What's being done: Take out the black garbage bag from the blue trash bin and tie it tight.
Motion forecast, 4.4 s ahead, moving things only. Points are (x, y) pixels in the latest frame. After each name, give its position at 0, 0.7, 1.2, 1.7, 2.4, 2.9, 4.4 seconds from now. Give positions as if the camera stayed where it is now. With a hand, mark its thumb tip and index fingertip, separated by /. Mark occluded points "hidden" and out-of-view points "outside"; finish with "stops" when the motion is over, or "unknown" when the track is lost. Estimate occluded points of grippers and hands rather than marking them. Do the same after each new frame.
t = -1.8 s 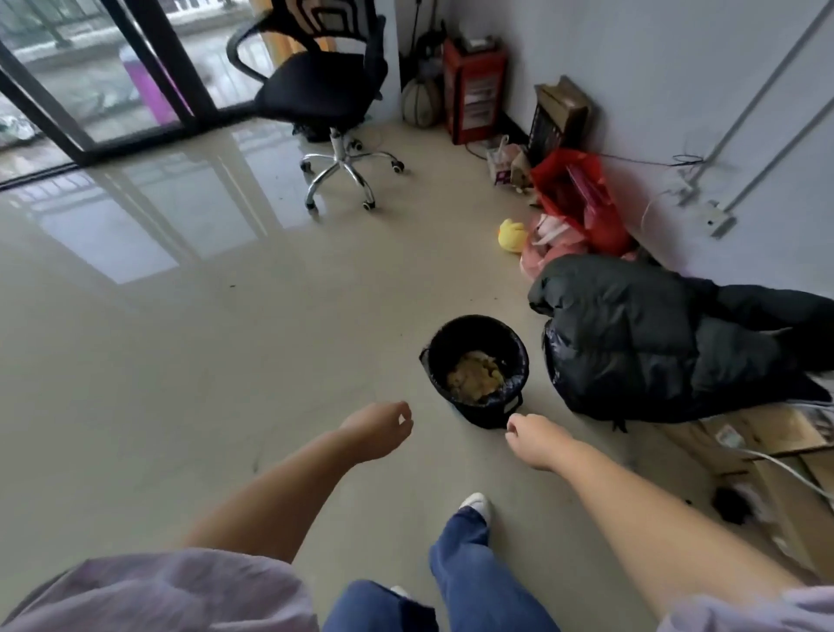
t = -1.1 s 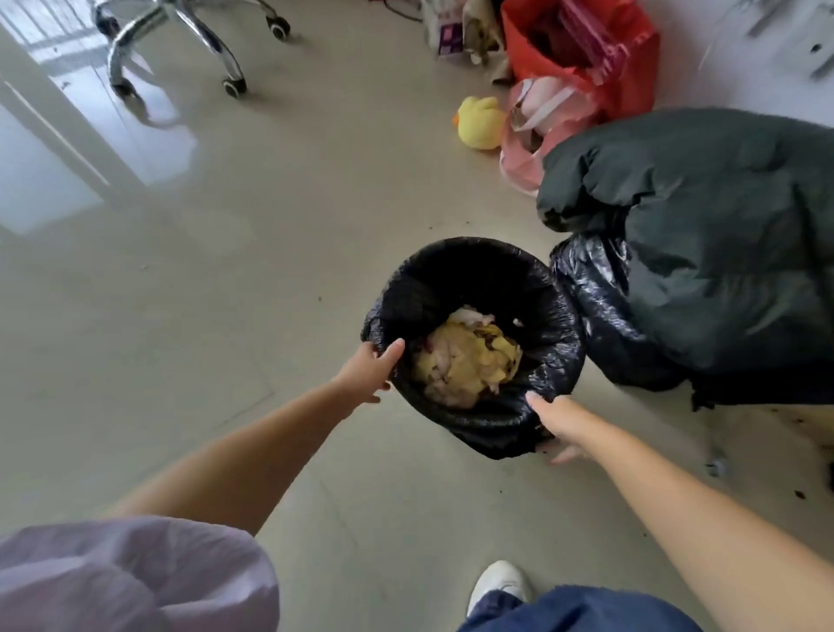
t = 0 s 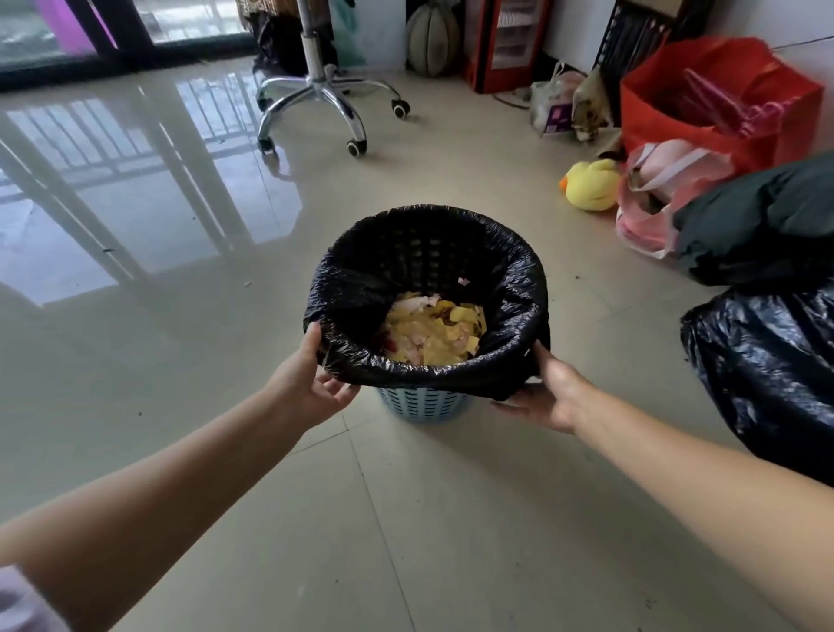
black garbage bag: (429, 301) (437, 288) (412, 305) (421, 312) (420, 342) (431, 361) (478, 433)
left hand: (329, 321)/(342, 351) (354, 262)/(358, 242) (388, 292)/(412, 278) (333, 280)/(341, 245) (411, 258)/(412, 276) (410, 315)/(443, 305) (382, 304)/(385, 313)
right hand: (523, 339)/(505, 360) (551, 220)/(540, 211) (448, 286)/(427, 282) (486, 307)/(457, 300) (456, 331)/(400, 325) (450, 331)/(414, 279) (498, 352)/(476, 338)

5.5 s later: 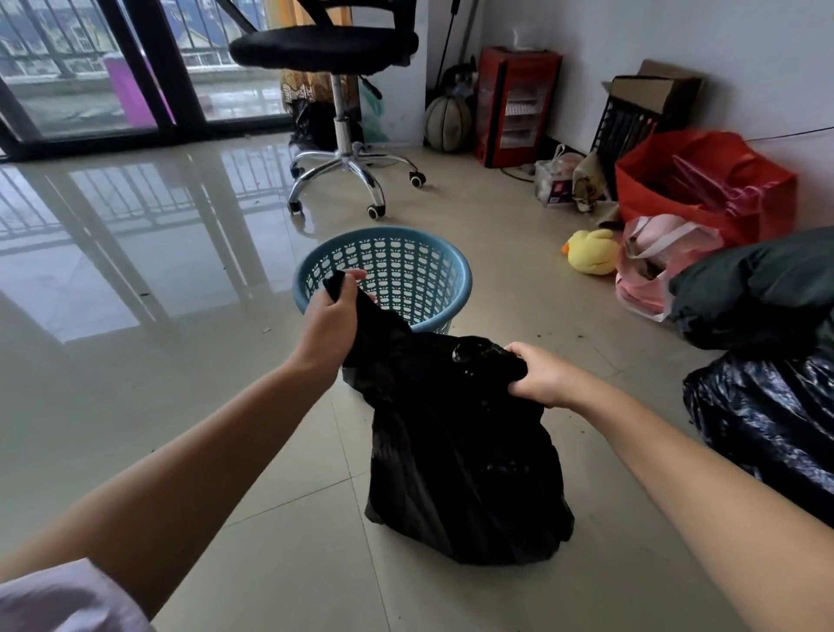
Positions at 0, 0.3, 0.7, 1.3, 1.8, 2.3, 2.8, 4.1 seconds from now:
black garbage bag: (463, 446) (467, 450) (468, 459) (466, 441) (454, 422) (460, 440) (458, 443) (457, 454)
left hand: (351, 271)/(373, 273) (384, 306)/(405, 282) (394, 311)/(418, 305) (388, 295)/(411, 285) (371, 259)/(392, 261) (446, 325)/(483, 298) (479, 338)/(476, 314) (399, 341)/(390, 347)
right hand: (503, 385)/(496, 366) (517, 339)/(514, 326) (460, 360)/(458, 342) (483, 258)/(480, 262) (490, 296)/(505, 243) (464, 296)/(464, 332) (463, 295)/(450, 337) (537, 352)/(542, 390)

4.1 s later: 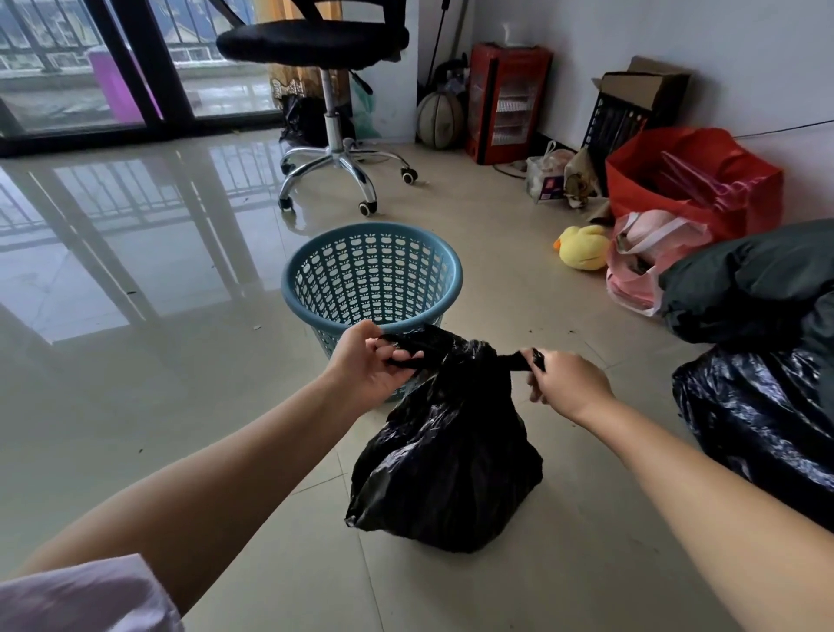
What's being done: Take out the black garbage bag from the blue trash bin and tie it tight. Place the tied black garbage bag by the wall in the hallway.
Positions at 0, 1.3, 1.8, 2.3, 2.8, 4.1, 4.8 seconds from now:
black garbage bag: (447, 450) (441, 488) (439, 507) (433, 486) (401, 452) hidden hidden
left hand: (388, 337)/(379, 342) (455, 413)/(476, 395) (449, 391)/(429, 411) (439, 420)/(418, 440) (440, 283)/(406, 328) unknown
right hand: (527, 347)/(532, 384) (435, 389)/(446, 399) (460, 399)/(470, 411) (453, 431)/(468, 436) (475, 300)/(509, 305) unknown

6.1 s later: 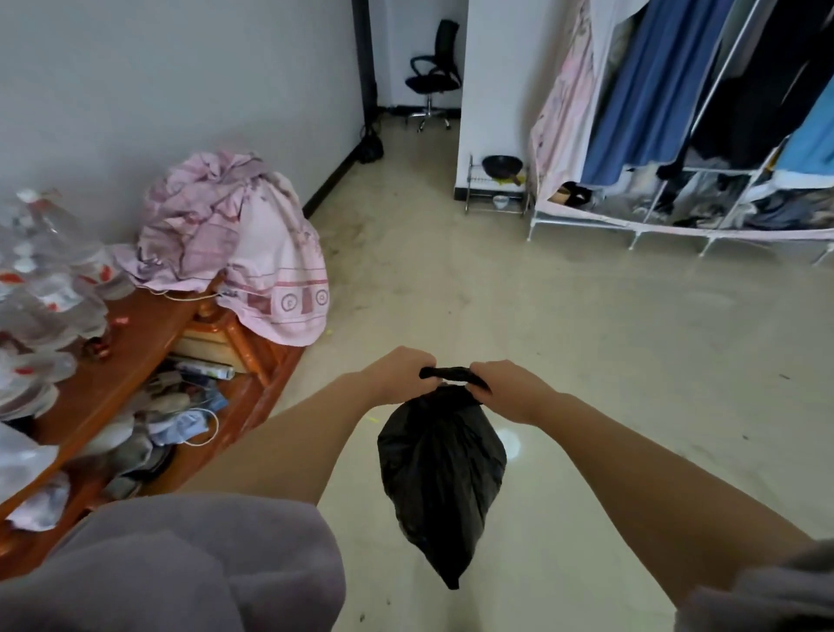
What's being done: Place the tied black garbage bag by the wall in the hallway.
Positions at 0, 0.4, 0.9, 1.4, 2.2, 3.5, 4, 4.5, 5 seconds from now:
black garbage bag: (442, 472) (455, 311) (436, 207) (435, 151) (415, 108) (384, 77) (368, 80) (359, 120) (360, 147)
left hand: (437, 376)/(422, 382) (457, 260)/(446, 262) (439, 180)/(431, 180) (426, 135)/(421, 136) (412, 99)/(407, 96) (377, 73)/(376, 76) (354, 83)/(354, 86) (334, 99)/(332, 103) (334, 100)/(331, 102)
right hand: (469, 383)/(478, 388) (481, 262)/(487, 268) (456, 179)/(461, 185) (440, 131)/(443, 136) (420, 97)/(423, 100) (381, 67)/(386, 71) (364, 82)/(369, 79) (357, 118)/(361, 117) (358, 143)/(362, 143)

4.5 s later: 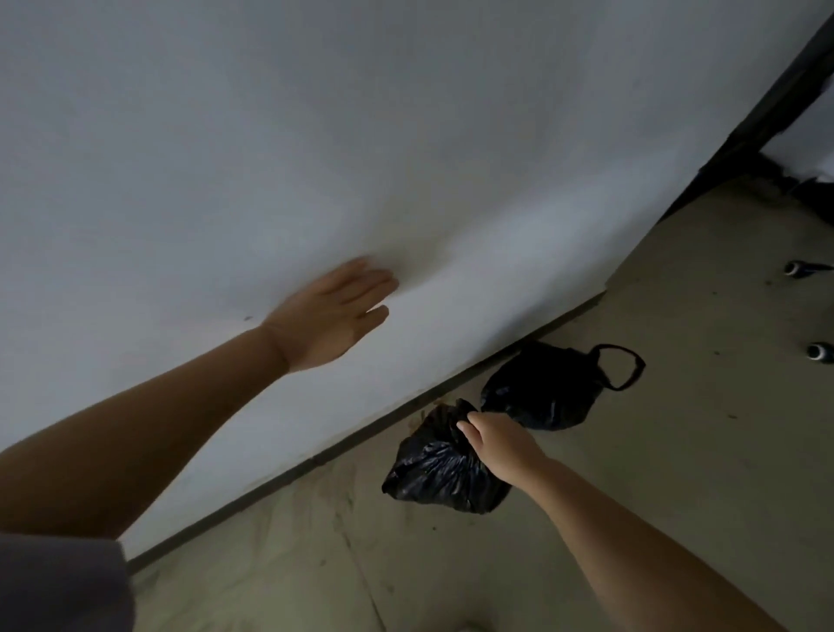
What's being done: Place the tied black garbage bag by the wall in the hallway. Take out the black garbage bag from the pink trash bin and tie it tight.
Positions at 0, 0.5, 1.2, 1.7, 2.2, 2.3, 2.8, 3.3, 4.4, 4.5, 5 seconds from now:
left hand: (358, 312)/(361, 305) (364, 306)/(361, 293) (363, 335)/(375, 333) (291, 406)/(319, 370) outside outside unknown
right hand: (460, 418)/(480, 440) (450, 423)/(465, 437) (472, 376)/(476, 360) (389, 406)/(405, 351) (147, 422)/(172, 361) (56, 460)/(91, 390) unknown

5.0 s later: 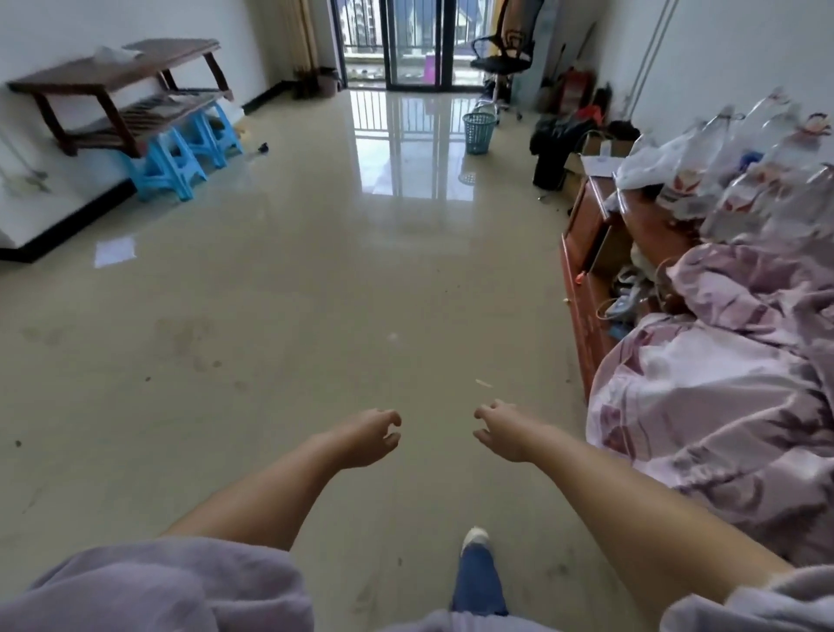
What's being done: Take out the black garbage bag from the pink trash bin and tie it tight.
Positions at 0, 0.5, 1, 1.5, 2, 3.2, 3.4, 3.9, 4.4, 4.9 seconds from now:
left hand: (397, 431)/(396, 423) (419, 280)/(414, 286) (402, 186)/(399, 193) (396, 135)/(394, 142) (366, 109)/(364, 115) (342, 61)/(341, 67) (341, 55)/(340, 60) (336, 43)/(335, 48) (321, 34)/(320, 39) (317, 28)/(317, 33)
right hand: (473, 426)/(478, 413) (469, 273)/(471, 273) (445, 188)/(448, 192) (431, 136)/(434, 141) (392, 109)/(395, 114) (360, 62)/(362, 67) (358, 58)/(360, 62) (356, 46)/(357, 50) (339, 36)/(340, 40) (334, 32)/(337, 36)

